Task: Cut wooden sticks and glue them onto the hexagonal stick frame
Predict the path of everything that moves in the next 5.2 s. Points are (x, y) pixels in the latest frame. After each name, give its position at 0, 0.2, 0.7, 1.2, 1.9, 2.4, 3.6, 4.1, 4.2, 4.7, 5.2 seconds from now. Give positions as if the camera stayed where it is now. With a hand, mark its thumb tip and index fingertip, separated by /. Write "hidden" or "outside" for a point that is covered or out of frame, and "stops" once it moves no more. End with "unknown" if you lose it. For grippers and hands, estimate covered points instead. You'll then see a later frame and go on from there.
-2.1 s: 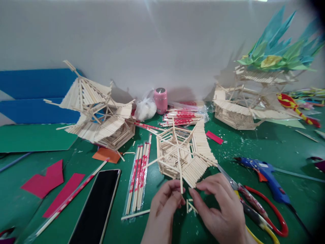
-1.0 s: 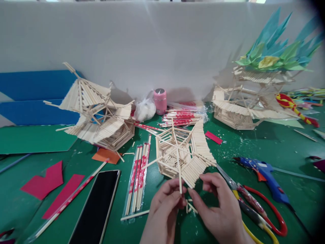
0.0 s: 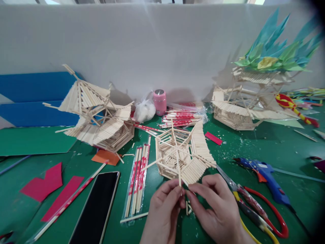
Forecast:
left hand: (183, 184)/(185, 181) (183, 184)/(184, 181) (185, 185)/(184, 183) (188, 185)/(187, 186) (188, 184)/(188, 185) (186, 186)/(186, 186) (187, 183)/(189, 187) (187, 184)/(188, 189) stops
right hand: (193, 191)/(189, 189) (192, 187)/(188, 188) (192, 188)/(189, 191) (194, 187)/(191, 192) (194, 187)/(191, 192) (193, 186)/(191, 192) (195, 187)/(196, 177) (194, 187)/(195, 177) (194, 187)/(195, 177) (195, 188)/(193, 179) (194, 188)/(185, 183)

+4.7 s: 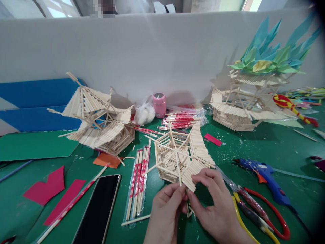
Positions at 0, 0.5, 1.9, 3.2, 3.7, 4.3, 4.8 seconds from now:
left hand: (187, 185)/(188, 191) (186, 187)/(188, 192) (186, 185)/(189, 192) (187, 185)/(192, 197) (187, 185)/(190, 193) (186, 185)/(190, 194) (183, 186)/(190, 196)
right hand: (194, 189)/(192, 180) (194, 190)/(184, 185) (194, 190)/(188, 182) (194, 190)/(187, 185) (194, 189)/(186, 185) (194, 189)/(186, 184) (196, 191)/(194, 178)

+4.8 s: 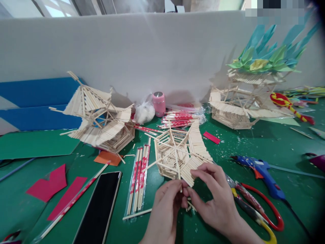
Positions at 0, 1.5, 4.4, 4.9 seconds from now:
long bare wooden stick: (138, 214) (158, 211) hidden (208, 221)
left hand: (181, 181)/(189, 190) (155, 207)/(158, 208) (178, 181)/(186, 196) (187, 182)/(189, 197)
right hand: (194, 185)/(192, 173) (208, 211)/(207, 212) unknown

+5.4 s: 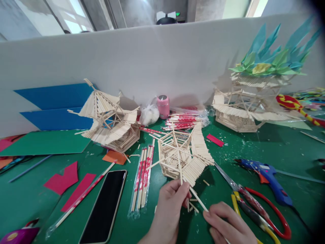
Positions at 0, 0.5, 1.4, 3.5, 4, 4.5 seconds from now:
scissors with red and yellow handles: (245, 200) (245, 200) (245, 200) (241, 197) (233, 207) (220, 224)
long bare wooden stick: (208, 213) (210, 212) (215, 217) hidden (189, 206) (188, 214)
left hand: (189, 181)/(190, 196) (188, 182)/(191, 197) (194, 187)/(199, 191) unknown
right hand: (214, 219)/(204, 215) (215, 215)/(205, 212) (213, 215)/(204, 211) (256, 216)/(252, 199) unknown

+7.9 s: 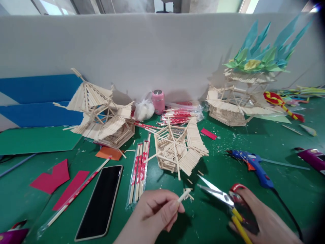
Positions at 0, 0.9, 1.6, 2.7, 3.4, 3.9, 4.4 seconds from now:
scissors with red and yellow handles: hidden (236, 192) (236, 192) (236, 192) (236, 192) (235, 192) (249, 196)
long bare wooden stick: (179, 201) (147, 230) (150, 228) (148, 201) (156, 194) stops
short wooden stick piece: hidden hidden (189, 202) (198, 193) (205, 212) (196, 198) (195, 198)
left hand: (180, 201)/(184, 217) (184, 214)/(187, 220) (180, 209)/(185, 213) (172, 181)/(174, 186) (205, 211)/(210, 219) (197, 198)/(199, 205) (195, 197)/(197, 205)

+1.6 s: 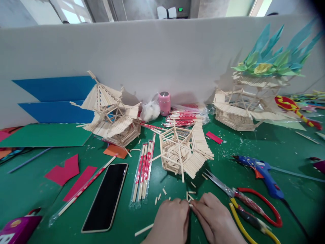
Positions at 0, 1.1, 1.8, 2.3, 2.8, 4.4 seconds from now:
scissors with red and yellow handles: (240, 199) (240, 199) (240, 199) (241, 200) (256, 205) (225, 228)
long bare wooden stick: (152, 226) (151, 200) (159, 193) stops
short wooden stick piece: (191, 205) (202, 197) (209, 216) (200, 201) (198, 201) (187, 212)
left hand: (183, 211)/(187, 215) (176, 183)/(178, 187) (208, 215)/(214, 224) (201, 201)/(202, 209) (199, 200)/(200, 209) (196, 213)/(199, 219)
right hand: (197, 209)/(191, 211) (202, 198)/(193, 197) (209, 221)/(200, 212) (252, 208)/(247, 195) (268, 214)/(256, 197) outside/(224, 213)

